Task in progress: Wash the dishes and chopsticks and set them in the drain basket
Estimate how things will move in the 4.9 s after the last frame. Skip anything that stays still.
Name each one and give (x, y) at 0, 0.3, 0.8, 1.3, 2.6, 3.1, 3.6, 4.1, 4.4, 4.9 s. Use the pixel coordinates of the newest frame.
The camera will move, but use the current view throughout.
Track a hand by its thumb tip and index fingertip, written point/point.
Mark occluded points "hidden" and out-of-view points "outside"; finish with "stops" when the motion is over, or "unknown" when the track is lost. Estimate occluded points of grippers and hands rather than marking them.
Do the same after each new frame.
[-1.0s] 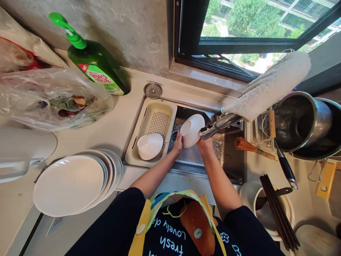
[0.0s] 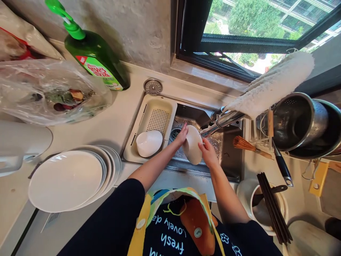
wide white bowl: (193, 144) (193, 136) (188, 144) (192, 142) stops
left hand: (188, 126)/(189, 124) (197, 155)/(197, 140) (183, 146)/(181, 136) (184, 143)/(182, 135) (185, 144)/(184, 136) (181, 134)/(184, 134) stops
right hand: (198, 143)/(199, 144) (200, 133)/(201, 133) (191, 134)/(195, 131) (210, 143)/(208, 143) (215, 144)/(202, 140) (215, 139)/(208, 138) (223, 121)/(218, 122) stops

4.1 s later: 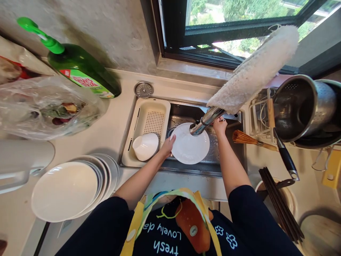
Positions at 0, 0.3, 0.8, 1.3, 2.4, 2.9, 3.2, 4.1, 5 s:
left hand: (177, 134)/(179, 135) (176, 134)/(179, 135) (176, 134)/(179, 134) (176, 134)/(179, 134) (175, 134)/(178, 136) (190, 140)/(191, 131) (188, 149)/(192, 144) (181, 145)/(183, 144) (171, 136)/(172, 132)
right hand: (219, 118)/(214, 117) (218, 118)/(215, 117) (217, 118)/(214, 117) (217, 118)/(215, 116) (210, 125)/(211, 124) (202, 144)/(193, 139) (206, 144)/(198, 140) (191, 145)/(194, 138) (201, 144)/(201, 141)

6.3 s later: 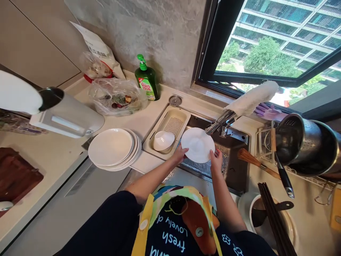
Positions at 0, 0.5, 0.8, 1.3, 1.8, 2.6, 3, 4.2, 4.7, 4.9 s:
wide white bowl: (198, 145) (198, 144) (200, 144) (199, 144) (198, 143) (208, 146) (218, 153) (160, 132) (157, 136) (158, 136)
white bowl: (111, 146) (111, 146) (111, 146) (113, 149) (110, 141) (173, 149) (192, 146) hidden hidden hidden
left hand: (190, 149)/(188, 141) (185, 146)/(184, 142) (149, 137)/(155, 134) (121, 136)/(122, 131) (104, 131)/(98, 128) (165, 156)/(166, 141) (188, 153)/(187, 142) unknown
right hand: (210, 150)/(214, 148) (207, 149)/(206, 147) (208, 150)/(208, 147) (207, 150)/(206, 146) (205, 150)/(205, 147) (218, 154)/(216, 150) (229, 159)/(228, 156) (163, 133)/(156, 133) (153, 137)/(154, 138) (156, 139)/(154, 139)

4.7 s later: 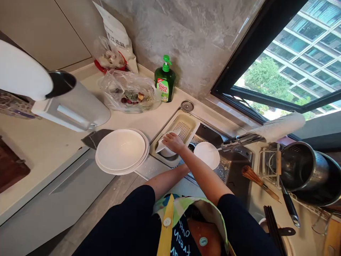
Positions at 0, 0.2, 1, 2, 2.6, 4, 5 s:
white bowl: hidden hidden (209, 160) (210, 156) (210, 156) (214, 157) (215, 155)
shallow white dish: (121, 149) (121, 149) (121, 149) (122, 150) (143, 162) (182, 191) (200, 199)
stack of white plates: (123, 153) (123, 153) (123, 153) (125, 154) (144, 166) (179, 191) (195, 197)
right hand: (165, 142)/(165, 144) (167, 145)/(164, 145) (213, 164)/(213, 160) (214, 161)/(215, 156) (214, 160)/(214, 154) (219, 161)/(217, 155) (219, 160)/(217, 154)

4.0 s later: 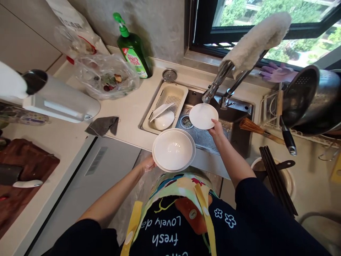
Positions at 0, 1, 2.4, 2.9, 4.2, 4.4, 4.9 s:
white bowl: (204, 116) (202, 114) (200, 118) (198, 117) (200, 116) (198, 118) (198, 107)
shallow white dish: (174, 150) (190, 153) stops
stack of white plates: (174, 151) (189, 155) stops
left hand: (164, 158)/(165, 151) (183, 116)/(183, 115) (199, 124)/(200, 123) (197, 109)/(196, 113) (200, 100)/(204, 104) (203, 106)/(204, 106) (193, 116)/(195, 101)
right hand: (211, 119)/(210, 115) (210, 117)/(208, 113) (204, 111)/(205, 111) (199, 107)/(202, 109) (203, 108)/(206, 111) (202, 107)/(205, 109) (206, 98)/(208, 100)

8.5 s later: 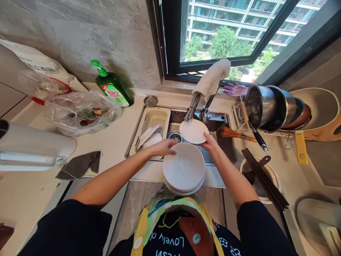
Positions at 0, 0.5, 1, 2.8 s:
white bowl: (194, 132) (201, 127) (210, 129) (154, 119)
shallow white dish: (184, 166) (168, 140) (185, 132) hidden
left hand: (176, 155)/(181, 151) (159, 148)/(163, 137) (180, 140)/(178, 129) unknown
right hand: (202, 132)/(199, 131) (210, 129)/(207, 127) (219, 126)/(221, 124) (150, 122)/(145, 121)

